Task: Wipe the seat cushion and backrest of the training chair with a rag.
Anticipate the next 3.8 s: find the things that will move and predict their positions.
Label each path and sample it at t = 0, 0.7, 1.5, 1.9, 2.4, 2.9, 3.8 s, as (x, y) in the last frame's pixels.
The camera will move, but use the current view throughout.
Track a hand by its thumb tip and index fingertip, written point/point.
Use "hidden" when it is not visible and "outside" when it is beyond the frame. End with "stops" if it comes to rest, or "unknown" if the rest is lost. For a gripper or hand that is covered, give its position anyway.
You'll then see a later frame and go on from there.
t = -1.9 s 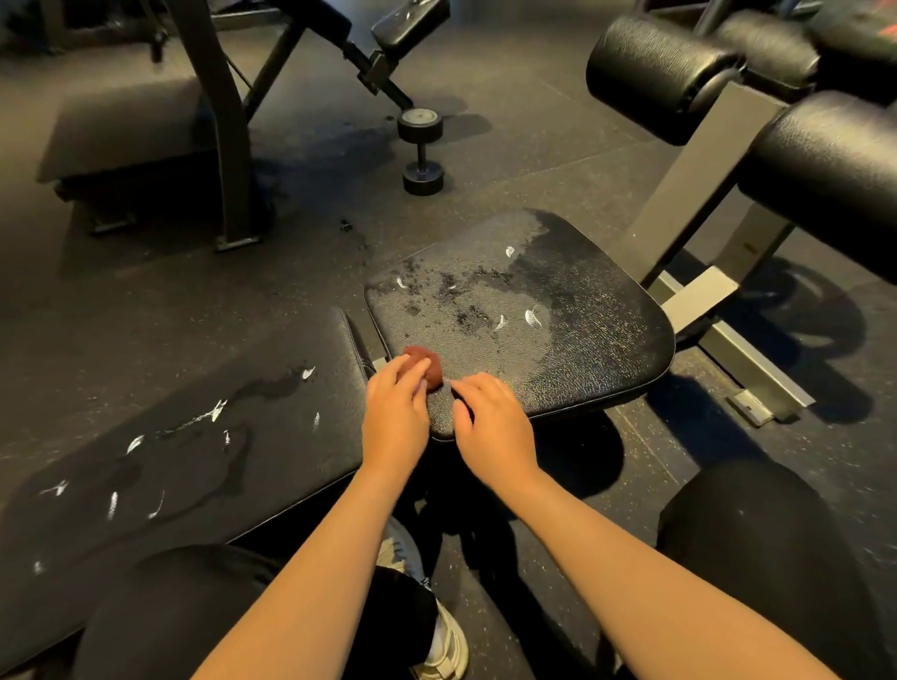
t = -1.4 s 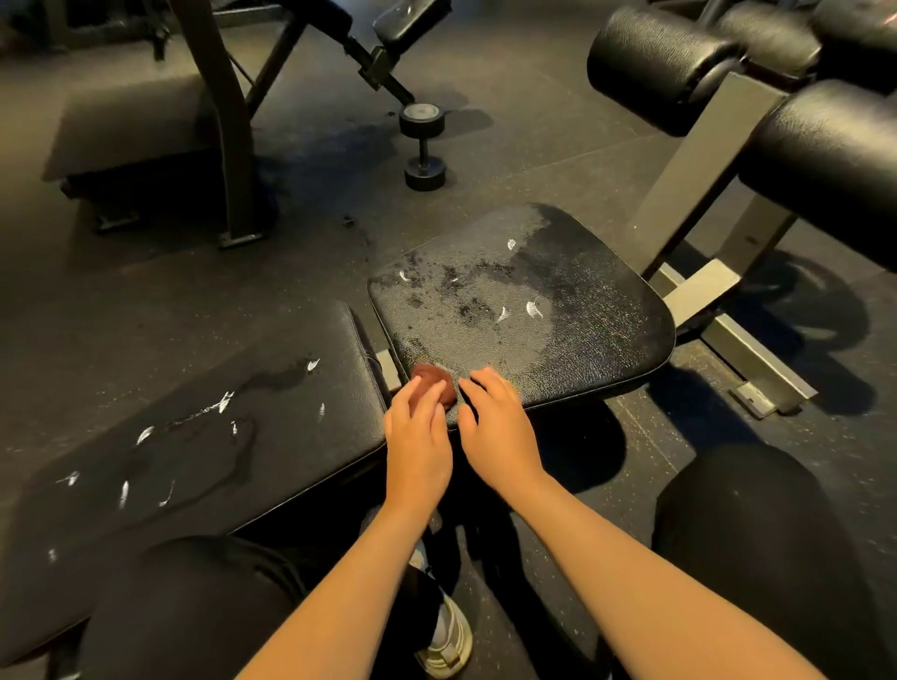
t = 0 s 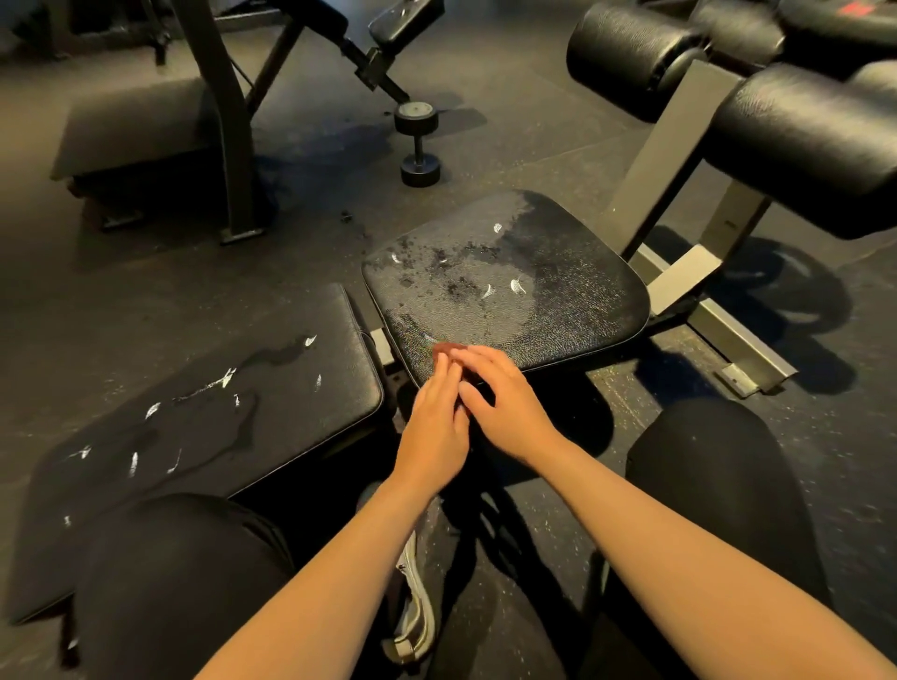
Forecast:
reddish-brown rag: (448, 352) (455, 366) (494, 345) (453, 333) (461, 338) (455, 321) (423, 332)
left hand: (457, 404)/(453, 353) (437, 386)/(433, 353) (434, 371)/(436, 357) (415, 363)/(414, 345) (407, 365)/(412, 348) (406, 363)/(411, 346) (401, 358)/(406, 345)
right hand: (464, 385)/(456, 347) (450, 398)/(449, 365) (488, 360)/(493, 340) (454, 346)/(453, 326) (465, 328)/(463, 318) (452, 333)/(452, 323) (427, 354)/(416, 341)

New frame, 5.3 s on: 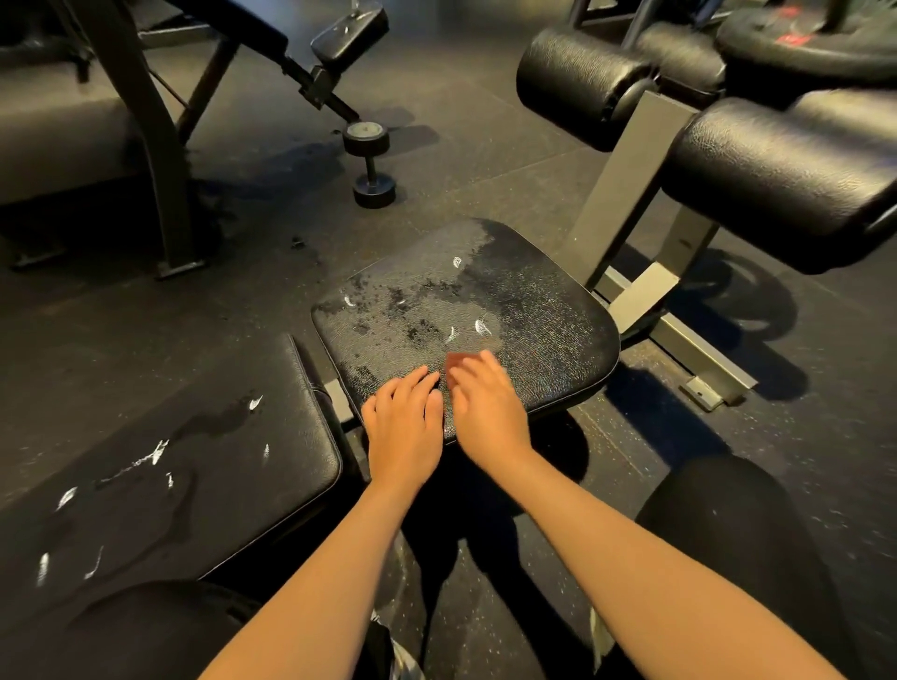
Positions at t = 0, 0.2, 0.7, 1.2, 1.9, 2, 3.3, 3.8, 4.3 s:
reddish-brown rag: (458, 366) (470, 377) (488, 371) (493, 325) (445, 360) (444, 363) (411, 349) (429, 337) (366, 385)
left hand: (431, 391)/(431, 373) (431, 394)/(433, 375) (432, 387)/(435, 370) (444, 348)/(450, 340) (426, 374)/(436, 365) (425, 371)/(432, 362) (400, 367)/(405, 354) (393, 355)/(407, 344) (340, 372)/(343, 353)
right hand: (458, 384)/(456, 371) (476, 379)/(467, 369) (493, 363)/(486, 350) (496, 328)/(494, 316) (447, 387)/(436, 368) (451, 384)/(436, 367) (416, 375)/(403, 358) (440, 354)/(427, 342) (373, 365)/(364, 346)

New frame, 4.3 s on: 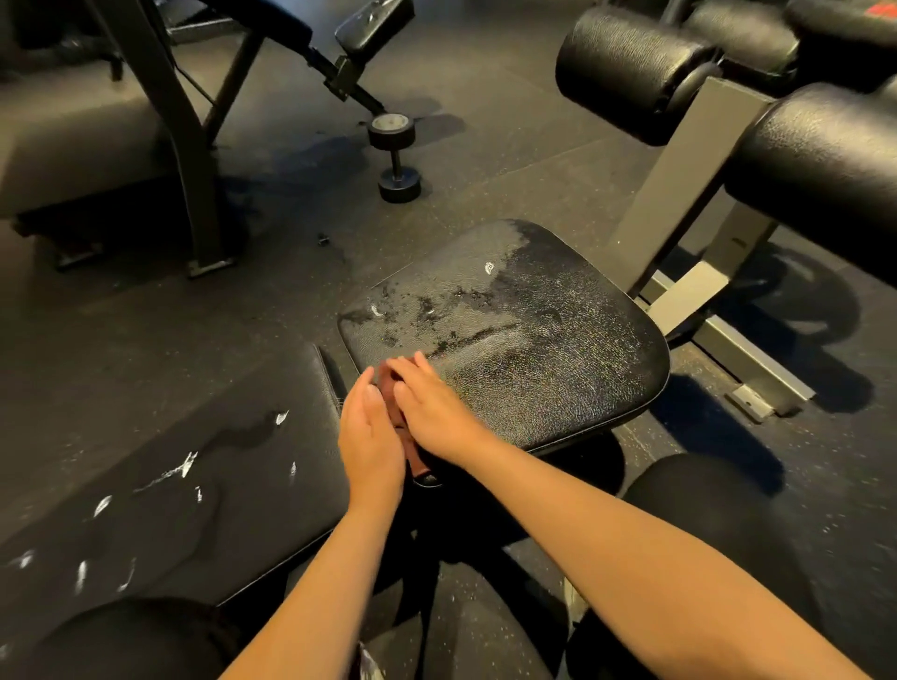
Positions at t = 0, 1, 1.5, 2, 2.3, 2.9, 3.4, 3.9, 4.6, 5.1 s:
reddish-brown rag: (394, 404) (381, 379) (372, 368) (357, 326) (365, 345) (369, 358) (378, 367) (386, 404) (428, 376) (446, 365)
left hand: (368, 391)/(371, 369) (392, 379)/(378, 352) (377, 368)/(371, 349) (354, 331)/(346, 315) (365, 353)/(357, 331) (374, 365)/(372, 342) (373, 370)/(378, 352) (394, 412)/(394, 384) (412, 376)/(420, 356) (404, 384)/(411, 372)
right hand: (402, 383)/(392, 361) (411, 374)/(403, 362) (398, 366)/(389, 350) (381, 349)/(379, 337) (384, 367)/(383, 350) (393, 372)/(387, 363) (396, 397)/(390, 379) (413, 403)/(405, 397) (432, 415)/(424, 382) (453, 387)/(444, 362)

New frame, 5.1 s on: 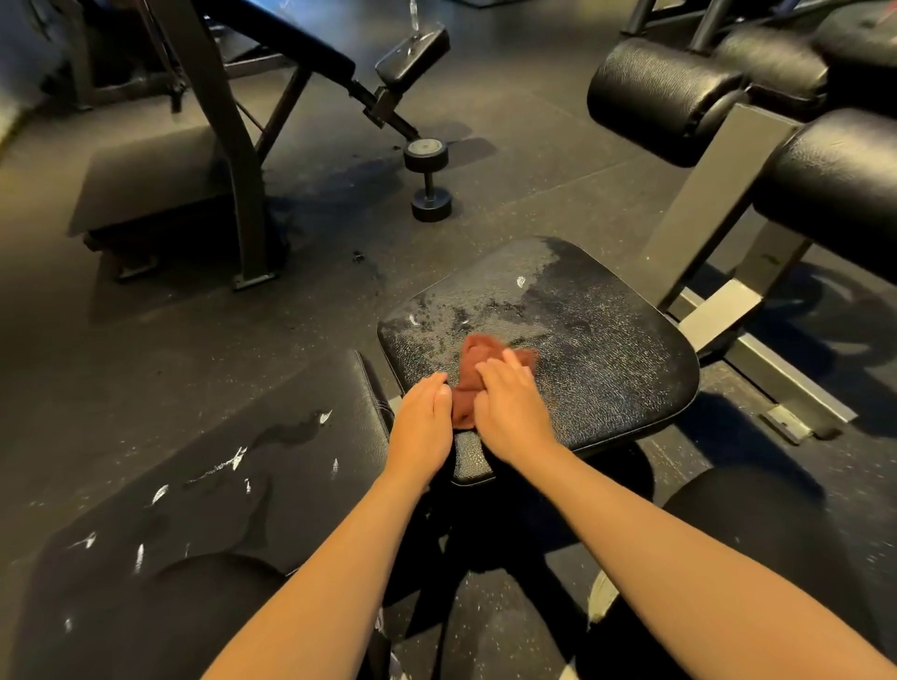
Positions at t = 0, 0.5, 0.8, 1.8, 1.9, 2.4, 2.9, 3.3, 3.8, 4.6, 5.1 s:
reddish-brown rag: (481, 372) (494, 366) (514, 357) (469, 370) (489, 350) (491, 339) (538, 343) (568, 334) (555, 342) (467, 342) (445, 350)
left hand: (441, 387)/(447, 377) (451, 378)/(452, 360) (460, 384)/(465, 370) (429, 368)/(446, 374) (430, 369)/(438, 364) (428, 376)/(426, 360) (464, 376)/(462, 362) (493, 364)/(493, 349) (482, 363)/(485, 350) (426, 359)/(425, 346) (419, 361)/(419, 347)
right hand: (487, 392)/(478, 369) (487, 387)/(489, 378) (512, 379)/(516, 370) (461, 390)/(452, 353) (488, 364)/(481, 332) (485, 346)/(489, 321) (531, 348)/(538, 328) (560, 338)/(569, 316) (550, 347)/(559, 323) (465, 350)/(463, 326) (442, 363)/(438, 346)

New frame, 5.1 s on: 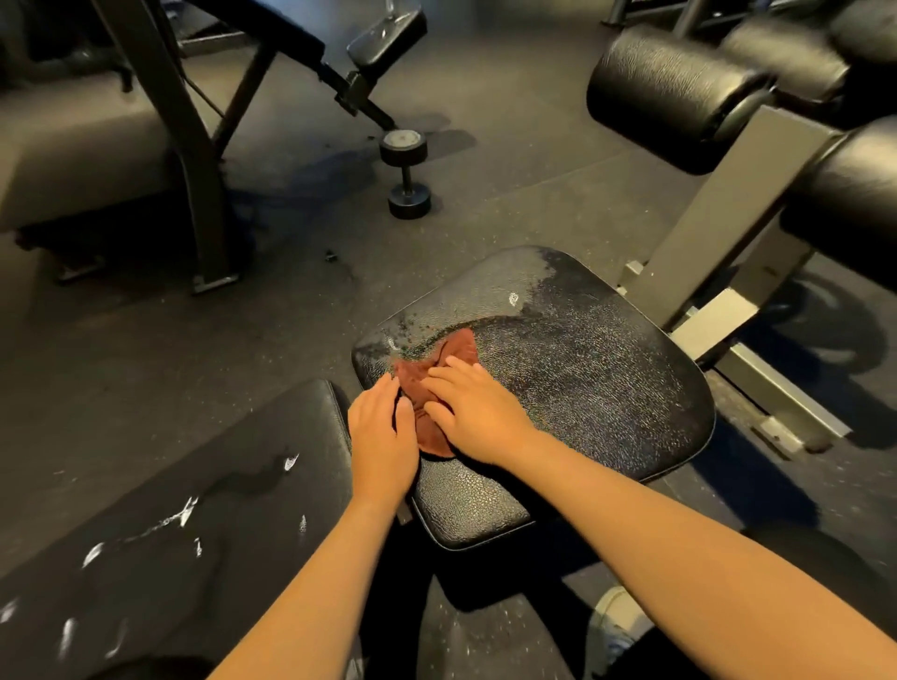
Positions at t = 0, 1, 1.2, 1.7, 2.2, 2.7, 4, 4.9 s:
reddish-brown rag: (430, 383) (419, 379) (395, 352) (380, 347) (376, 343) (366, 340) (393, 410) (441, 496)
left hand: (401, 397)/(400, 377) (389, 390)/(392, 378) (362, 385)/(366, 379) (352, 384)/(349, 363) (347, 378)/(341, 358) (334, 361)/(343, 345) (353, 473)/(357, 445) (389, 525)/(403, 498)
right hand: (427, 400)/(422, 377) (408, 397)/(399, 363) (382, 369)/(376, 341) (369, 365)/(364, 340) (371, 359)/(364, 335) (354, 351)/(351, 343) (371, 449)/(365, 426) (427, 545)/(418, 498)

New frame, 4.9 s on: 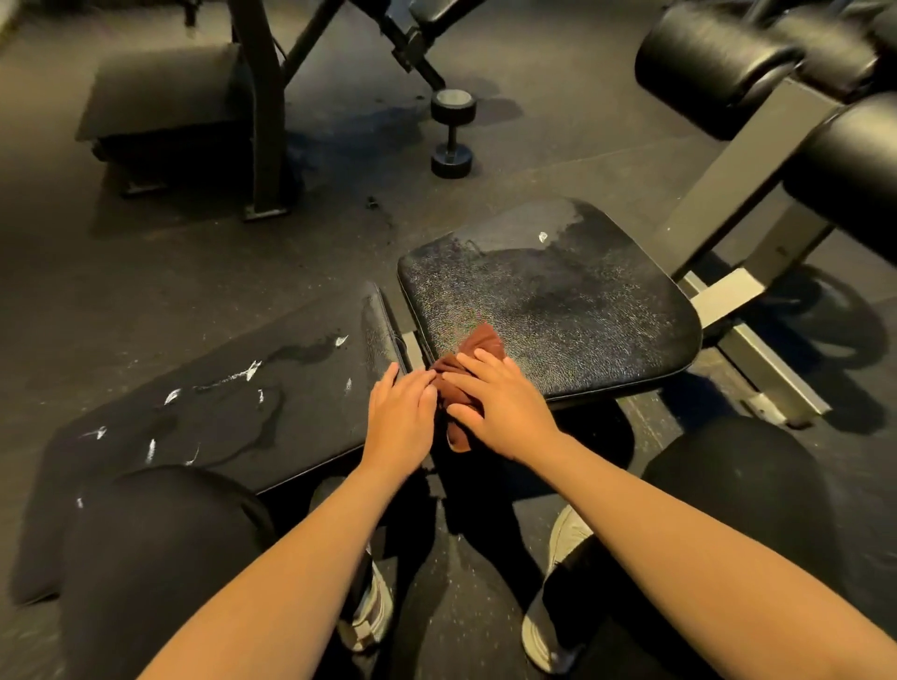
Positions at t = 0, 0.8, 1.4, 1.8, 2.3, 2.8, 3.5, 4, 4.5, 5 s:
reddish-brown rag: (465, 372) (457, 327) (442, 351) (454, 367) (457, 371) (450, 361) (451, 318) (454, 262) (477, 230) (446, 225)
left hand: (423, 383)/(432, 376) (457, 337)/(453, 317) (425, 323)/(424, 293) (433, 336)/(450, 322) (452, 352)/(456, 344) (446, 334)/(448, 329) (433, 289)/(447, 288) (422, 260)/(433, 252) (410, 254)/(412, 244) (408, 254)/(408, 250)
right hand: (450, 405)/(446, 373) (456, 363)/(459, 315) (454, 349)/(459, 315) (464, 357)/(463, 328) (475, 340)/(476, 330) (460, 347)/(458, 324) (458, 297)/(462, 273) (467, 251)/(461, 232) (435, 235)/(434, 239) (427, 235)/(425, 223)

